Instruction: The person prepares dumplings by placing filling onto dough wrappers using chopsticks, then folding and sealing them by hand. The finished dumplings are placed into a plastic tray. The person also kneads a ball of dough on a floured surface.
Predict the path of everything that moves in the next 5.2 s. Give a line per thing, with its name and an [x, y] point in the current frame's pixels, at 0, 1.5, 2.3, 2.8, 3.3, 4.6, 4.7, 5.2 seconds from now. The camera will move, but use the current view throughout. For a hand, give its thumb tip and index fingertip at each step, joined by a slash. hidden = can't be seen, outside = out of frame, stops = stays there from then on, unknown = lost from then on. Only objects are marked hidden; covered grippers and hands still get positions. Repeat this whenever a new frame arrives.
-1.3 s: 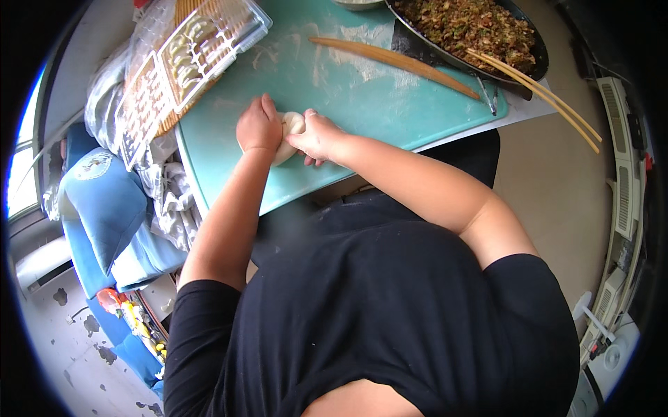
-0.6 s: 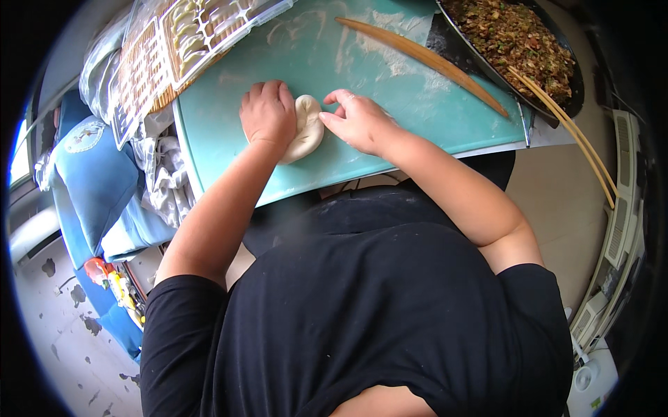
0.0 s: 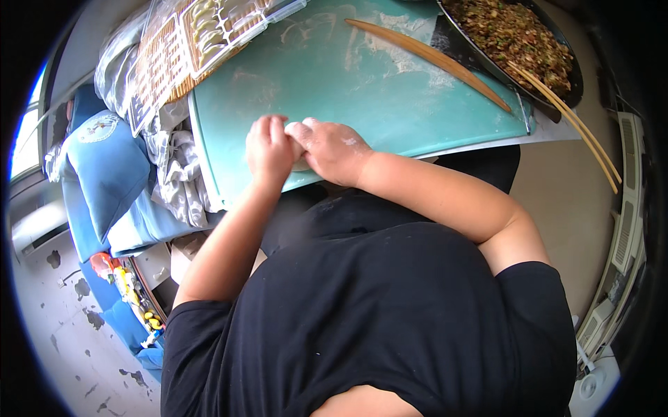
white dough: [295, 146] [301, 116] [306, 133] [289, 136] [300, 135] [294, 133] [300, 135] [304, 146]
left hand: [282, 121]/[286, 121] [294, 77]/[291, 82] [305, 88]/[302, 91] [290, 74]/[293, 91] [307, 93]/[303, 95] [261, 130]/[269, 111] [270, 133]/[271, 111] [265, 133]/[277, 122]
right hand: [307, 152]/[292, 130] [301, 130]/[328, 109] [317, 136]/[334, 109] [309, 131]/[306, 110] [341, 108]/[343, 101] [292, 121]/[296, 104] [298, 123]/[298, 104] [301, 137]/[305, 117]

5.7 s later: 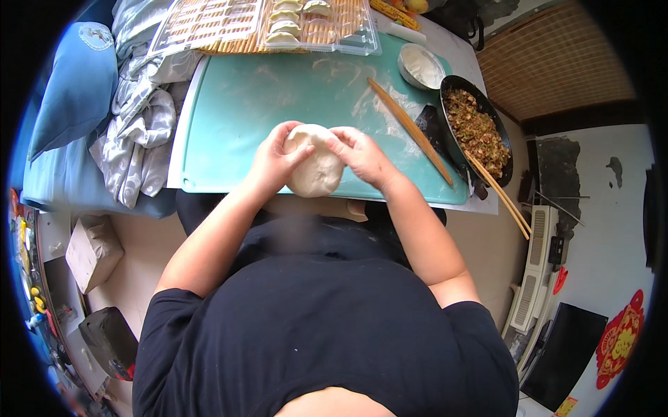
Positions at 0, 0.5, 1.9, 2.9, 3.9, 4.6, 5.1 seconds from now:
white dough: [313, 161] [294, 146] [293, 146] [324, 150] [312, 152] [305, 153] [315, 140]
wooden rolling pin: [413, 129] [407, 130] [383, 82] [418, 136] stops
left hand: [310, 142]/[301, 127] [275, 133]/[274, 118] [271, 145]/[257, 134] [330, 156]/[317, 126] [315, 155]/[320, 141] [320, 152]/[322, 151] [327, 141]/[330, 138]
right hand: [328, 139]/[331, 129] [408, 134]/[410, 123] [380, 62]/[377, 72] [325, 154]/[327, 128] [325, 163]/[314, 131] [304, 154]/[314, 132] [317, 136]/[330, 114]

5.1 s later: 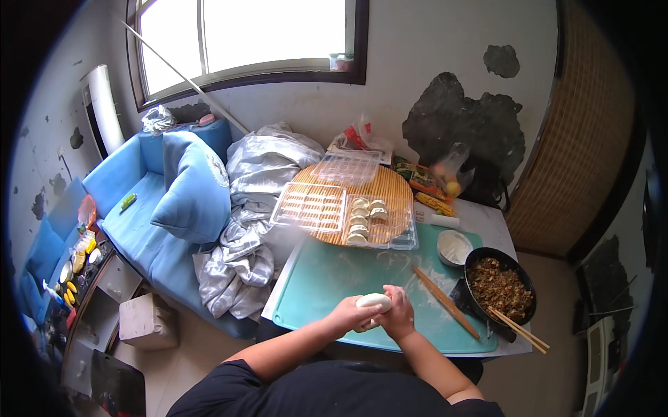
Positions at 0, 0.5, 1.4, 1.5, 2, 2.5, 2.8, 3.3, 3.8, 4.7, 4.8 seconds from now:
white dough: [373, 306] [369, 309] [364, 312] [367, 317] [367, 309] [371, 317] [376, 317] [366, 319] [370, 315] [378, 317] [374, 317]
left hand: [379, 306]/[382, 306] [377, 321]/[380, 316] [364, 302]/[373, 311] [360, 310]/[376, 317] [374, 302]/[384, 304] [380, 309]/[384, 311] [366, 311]/[385, 316] [359, 298]/[384, 310] [370, 294]/[382, 306] [371, 303]/[389, 320] [383, 314]/[388, 321]
right hand: [375, 305]/[384, 290] [370, 303]/[375, 294] [367, 313]/[376, 294] [368, 308]/[370, 298] [369, 304]/[378, 292] [373, 306]/[379, 292] [378, 295]/[379, 290] [364, 317]/[362, 309] [371, 308]/[382, 289] [382, 299]/[385, 296] [374, 305]/[381, 301]

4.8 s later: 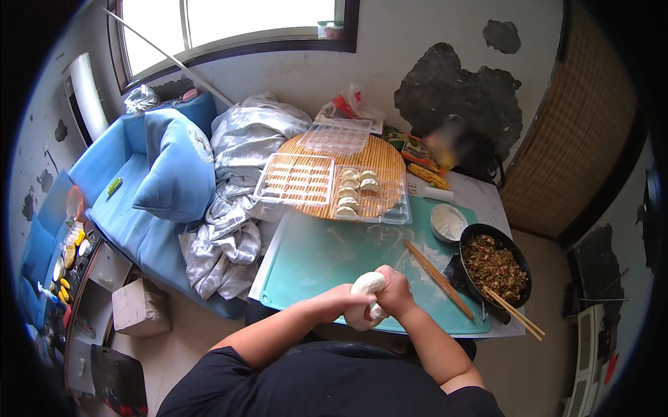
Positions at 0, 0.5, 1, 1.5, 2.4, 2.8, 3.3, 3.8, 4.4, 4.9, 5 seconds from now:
white dough: [366, 297] [369, 295] [362, 302] [362, 301] [366, 294] [351, 292] [355, 289] [360, 293] [358, 292] [356, 292] [345, 279]
left hand: [375, 294]/[381, 301] [349, 274]/[383, 299] [354, 287]/[376, 309] [373, 291]/[376, 299] [357, 292]/[376, 293] [345, 282]/[372, 287] [354, 281]/[368, 279] [363, 300]/[368, 292] [360, 299]/[360, 304] [358, 276]/[355, 290] [353, 269]/[352, 281]
right hand: [366, 284]/[374, 279] [373, 272]/[377, 261] [362, 289]/[364, 276] [365, 285]/[371, 268] [373, 275]/[376, 268] [361, 282]/[370, 273] [369, 279]/[377, 267] [367, 283]/[376, 263] [365, 286]/[373, 272] [373, 285]/[378, 272] [375, 282]/[370, 286]

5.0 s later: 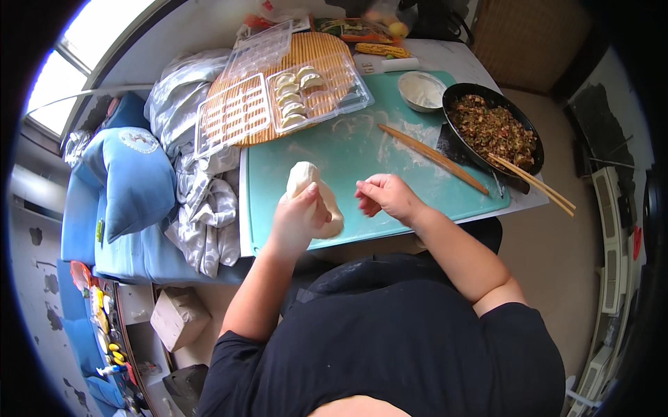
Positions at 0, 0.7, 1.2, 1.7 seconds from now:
white dough: [314, 200] [321, 199] [347, 215] [357, 200]
left hand: [318, 186]/[324, 199] [316, 178]/[339, 174] [299, 192]/[362, 193] [383, 239]/[381, 229]
right hand: [354, 187]/[353, 193] [329, 241]/[323, 218] [341, 194]/[343, 208] [359, 156]/[336, 175]

